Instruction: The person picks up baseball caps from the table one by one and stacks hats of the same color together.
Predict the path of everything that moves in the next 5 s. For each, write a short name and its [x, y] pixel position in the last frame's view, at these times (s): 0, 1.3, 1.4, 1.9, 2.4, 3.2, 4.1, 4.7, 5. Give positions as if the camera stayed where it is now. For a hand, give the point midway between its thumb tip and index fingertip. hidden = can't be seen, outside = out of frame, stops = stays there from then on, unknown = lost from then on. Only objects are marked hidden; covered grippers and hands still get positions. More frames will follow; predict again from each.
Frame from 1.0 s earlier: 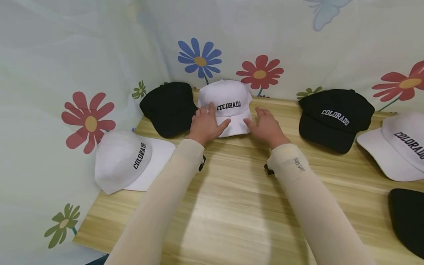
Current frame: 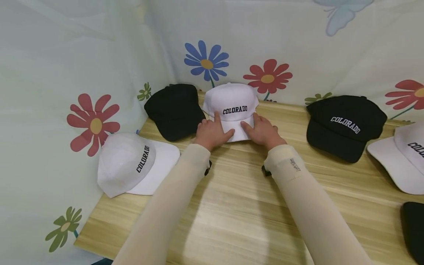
white Colorado baseball cap: [232, 110] [242, 115] [244, 117] [246, 133] [248, 153] [250, 167] [249, 170] [246, 174] [245, 174]
left hand: [227, 121] [230, 129] [229, 131] [227, 144] [229, 163] [228, 174] [231, 178] [231, 185] [229, 187]
right hand: [250, 118] [264, 125] [265, 129] [268, 146] [272, 165] [272, 179] [270, 183] [267, 189] [267, 188]

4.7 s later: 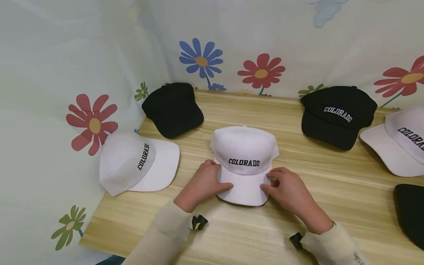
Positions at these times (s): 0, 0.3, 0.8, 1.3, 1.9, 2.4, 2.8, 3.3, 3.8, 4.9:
white Colorado baseball cap: [244, 163] [243, 163] [243, 163] [248, 153] stops
left hand: [230, 178] [229, 180] [228, 178] [216, 173] [185, 176] [164, 182] [151, 188] [142, 191] [137, 193] [134, 188]
right hand: [265, 180] [265, 180] [263, 180] [248, 179] [215, 166] [196, 154] [184, 146] [172, 145] [166, 149] [171, 165]

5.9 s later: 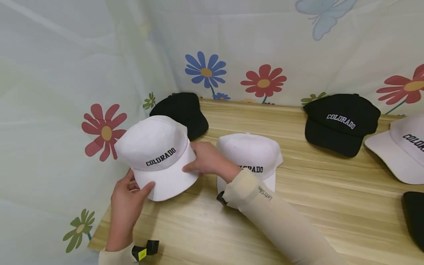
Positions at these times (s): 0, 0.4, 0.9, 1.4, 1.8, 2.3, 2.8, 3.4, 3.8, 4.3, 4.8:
white Colorado baseball cap: [158, 156] [168, 151] [188, 146] [209, 145] [226, 144] [242, 144] [248, 145] [249, 150] [250, 155] [249, 163] [249, 167]
left hand: [150, 173] [157, 168] [176, 161] [194, 158] [207, 156] [220, 155] [225, 156] [227, 160] [229, 164] [231, 173] [231, 178]
right hand: [189, 163] [199, 159] [219, 157] [238, 157] [254, 157] [271, 159] [276, 161] [276, 165] [276, 171] [274, 178] [273, 188]

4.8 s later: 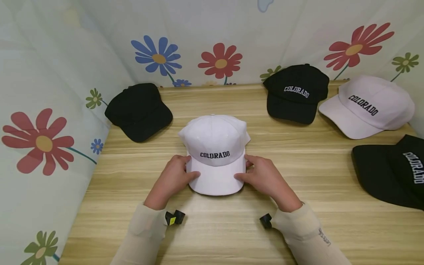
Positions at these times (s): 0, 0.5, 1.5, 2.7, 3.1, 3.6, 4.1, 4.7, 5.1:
left hand: [200, 167] [199, 168] [200, 167] [217, 173] [242, 174] [263, 162] [277, 149] [295, 140] [305, 131]
right hand: [240, 169] [242, 169] [242, 170] [258, 162] [272, 156] [294, 143] [325, 132] [346, 129] [354, 129]

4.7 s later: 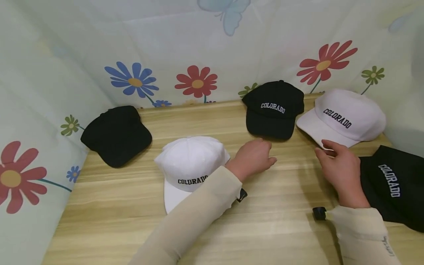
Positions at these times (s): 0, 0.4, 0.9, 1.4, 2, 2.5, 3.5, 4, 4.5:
white Colorado baseball cap: [341, 119] [341, 119] [341, 119] [341, 119] [342, 119] [342, 119] [348, 114] [349, 107] [347, 104]
left hand: [272, 156] [281, 145] [294, 137] [304, 131] [316, 126] [314, 125] [311, 125] [309, 118] [307, 119]
right hand: [320, 142] [328, 141] [338, 141] [339, 142] [344, 143] [343, 142] [352, 135] [352, 130] [354, 128]

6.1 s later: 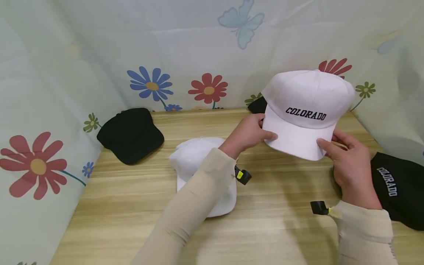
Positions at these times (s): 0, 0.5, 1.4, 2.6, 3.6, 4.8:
white Colorado baseball cap: [307, 113] [290, 116] [263, 122] [212, 139] [202, 150] [204, 170]
left hand: [275, 132] [263, 134] [236, 140] [191, 157] [184, 168] [188, 193]
right hand: [323, 133] [308, 136] [284, 141] [238, 151] [229, 159] [229, 179]

